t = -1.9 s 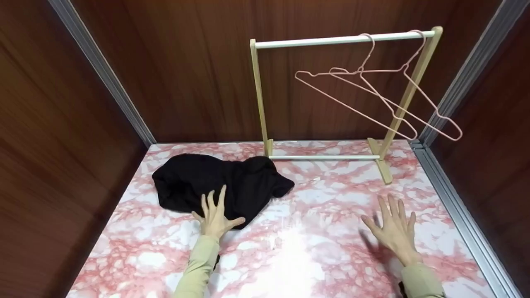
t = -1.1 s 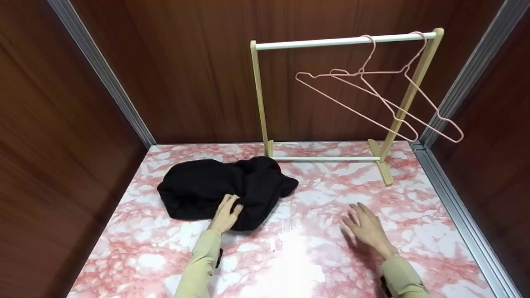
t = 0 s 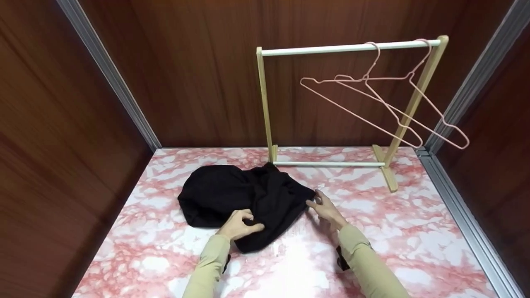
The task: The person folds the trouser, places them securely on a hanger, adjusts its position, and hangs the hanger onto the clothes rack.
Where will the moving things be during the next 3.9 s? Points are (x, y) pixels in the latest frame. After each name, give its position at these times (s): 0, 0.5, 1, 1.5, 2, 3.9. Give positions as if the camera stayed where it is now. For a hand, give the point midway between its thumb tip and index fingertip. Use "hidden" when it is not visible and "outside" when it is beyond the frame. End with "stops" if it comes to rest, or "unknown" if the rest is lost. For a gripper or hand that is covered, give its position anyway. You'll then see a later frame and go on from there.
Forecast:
black trousers: (248, 199) (251, 201) (272, 210) (277, 214) (277, 196) (288, 194)
left hand: (261, 223) (258, 226) (247, 196) (243, 195) (227, 183) (204, 150)
right hand: (315, 192) (322, 196) (373, 211) (352, 202) (367, 174) (420, 183)

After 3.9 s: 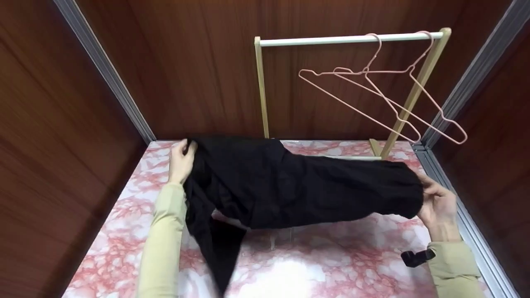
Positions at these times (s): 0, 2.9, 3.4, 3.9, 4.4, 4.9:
black trousers: (286, 189) (306, 213) (302, 194) (303, 206) (303, 206) (302, 179)
left hand: (200, 143) (243, 197) (187, 111) (224, 176) (213, 186) (183, 131)

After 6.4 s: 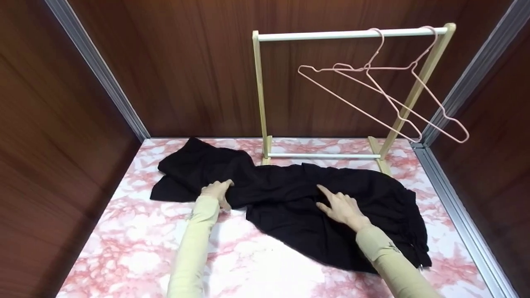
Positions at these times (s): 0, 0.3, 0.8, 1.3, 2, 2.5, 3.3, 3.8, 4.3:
black trousers: (300, 205) (299, 205) (300, 203) (299, 203) (286, 213) (284, 213) (283, 209) (281, 209) (277, 208)
left hand: (235, 193) (235, 178) (243, 162) (234, 191) (198, 212) (199, 183) (197, 145) (206, 149) unknown
right hand: (322, 191) (332, 195) (335, 190) (352, 215) (366, 217) unknown

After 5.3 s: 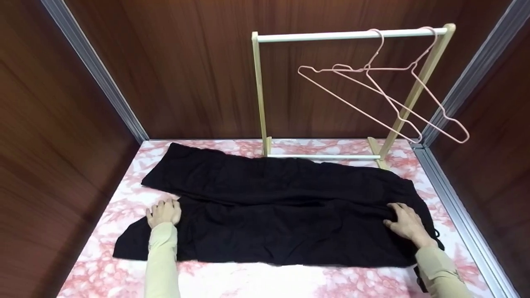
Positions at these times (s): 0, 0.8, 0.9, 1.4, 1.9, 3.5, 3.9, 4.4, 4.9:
black trousers: (280, 210) (285, 207) (285, 206) (285, 208) (285, 208) (280, 209) (280, 210) (282, 205) (283, 221)
left hand: (177, 199) (151, 185) (144, 179) (156, 187) (171, 212) (236, 211) (249, 245) (249, 238) (251, 212)

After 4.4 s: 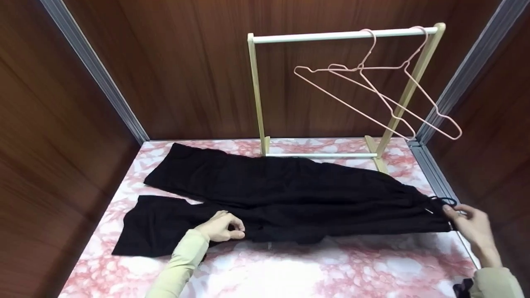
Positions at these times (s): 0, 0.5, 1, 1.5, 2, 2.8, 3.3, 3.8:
black trousers: (280, 203) (281, 219) (281, 218) (279, 221) stops
left hand: (247, 235) (249, 210) (232, 201) (226, 201) (219, 193) (208, 222) (242, 197) (261, 199)

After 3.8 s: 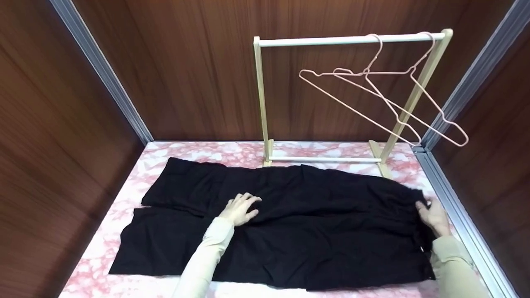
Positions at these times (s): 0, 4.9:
left hand: (263, 202) (214, 247)
right hand: (427, 194) (458, 255)

